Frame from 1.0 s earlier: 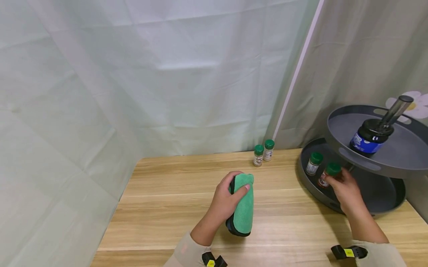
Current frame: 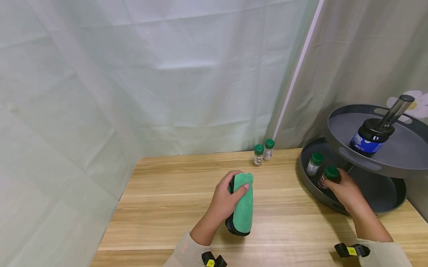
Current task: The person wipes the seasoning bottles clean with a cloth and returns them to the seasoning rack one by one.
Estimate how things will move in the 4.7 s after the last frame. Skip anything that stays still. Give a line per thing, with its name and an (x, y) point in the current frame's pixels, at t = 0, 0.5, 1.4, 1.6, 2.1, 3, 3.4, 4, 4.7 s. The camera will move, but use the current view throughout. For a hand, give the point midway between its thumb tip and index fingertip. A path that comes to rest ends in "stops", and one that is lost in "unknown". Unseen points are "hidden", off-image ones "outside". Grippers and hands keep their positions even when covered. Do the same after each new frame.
green-capped bottle of red seasoning: (328, 178) (324, 174) (319, 168) stops
right hand: (322, 175) (318, 173) (321, 171) (316, 171) (294, 168) (263, 161) (259, 158) (248, 156) (246, 156)

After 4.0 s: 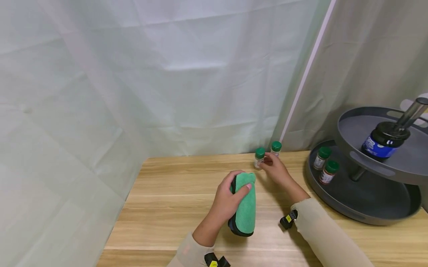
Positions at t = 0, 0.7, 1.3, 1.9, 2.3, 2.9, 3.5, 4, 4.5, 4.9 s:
green and black cleaning cloth: (244, 205) (244, 205) (242, 203) (240, 200) (238, 198) (235, 198) stops
green-capped bottle of beige seasoning: (259, 159) (260, 159) (262, 166) (259, 178) (259, 181) (260, 182) (261, 181) (260, 185) stops
left hand: (242, 179) (242, 178) (240, 178) (236, 175) (234, 173) (233, 173) (236, 177) (236, 179) (235, 177) (233, 175)
right hand: (254, 158) (252, 158) (253, 164) (249, 177) (246, 182) (244, 181) (244, 180) (243, 183) stops

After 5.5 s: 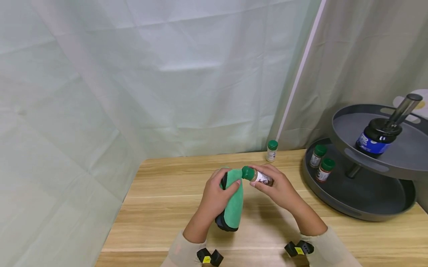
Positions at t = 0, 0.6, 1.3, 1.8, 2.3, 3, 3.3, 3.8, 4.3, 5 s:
green and black cleaning cloth: (232, 200) (231, 201) (230, 198) (233, 197) (238, 201) (237, 198) (237, 197) (238, 202) (240, 207) (235, 197)
green-capped bottle of beige seasoning: (257, 177) (256, 181) (255, 182) (253, 178) (254, 179) (253, 183) (250, 183) (254, 178) (257, 173) (251, 176)
left hand: (232, 177) (233, 178) (229, 174) (229, 173) (237, 177) (233, 173) (231, 171) (237, 178) (243, 183) (232, 173)
right hand: (243, 175) (240, 179) (240, 181) (243, 178) (246, 173) (242, 174) (242, 176) (249, 169) (253, 163) (242, 172)

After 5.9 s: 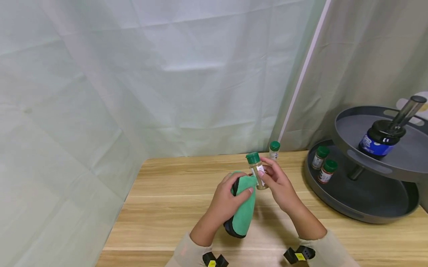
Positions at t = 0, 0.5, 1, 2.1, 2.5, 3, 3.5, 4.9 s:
green and black cleaning cloth: (243, 206) (237, 197) (240, 201) (239, 199) (240, 197) (248, 207) (246, 204) (248, 208)
left hand: (245, 182) (234, 173) (239, 177) (237, 174) (236, 173) (248, 183) (245, 179) (248, 182)
right hand: (253, 165) (247, 170) (248, 172) (249, 168) (245, 172) (253, 166) stops

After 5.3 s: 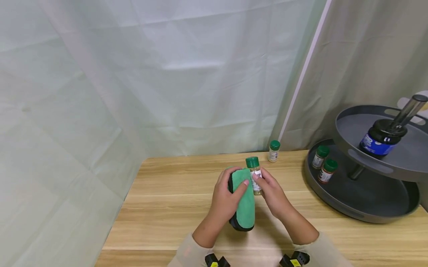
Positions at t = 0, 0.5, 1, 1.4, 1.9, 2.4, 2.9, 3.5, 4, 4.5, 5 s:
green and black cleaning cloth: (243, 200) (239, 195) (245, 203) (249, 209) (248, 207) (250, 210) (248, 208) (247, 207) (252, 213) (248, 208) (250, 210)
green-capped bottle of beige seasoning: (255, 176) (251, 179) (259, 175) (269, 168) stops
left hand: (238, 174) (233, 171) (244, 178) (249, 184) (247, 182) (251, 185) (249, 183) (247, 182) (254, 188) (248, 182) (251, 185)
right hand: (244, 171) (242, 174) (247, 170) (259, 162) (264, 160) stops

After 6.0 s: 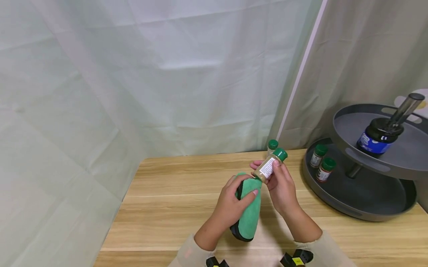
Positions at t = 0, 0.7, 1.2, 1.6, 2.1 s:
green and black cleaning cloth: (248, 209) (243, 206) (243, 205) stops
green-capped bottle of beige seasoning: (270, 165) (268, 166) (271, 164) (277, 163) (290, 165)
left hand: (249, 185) (244, 181) (243, 179) (240, 178) (240, 177)
right hand: (263, 159) (261, 159) (264, 155) (266, 158) (280, 163)

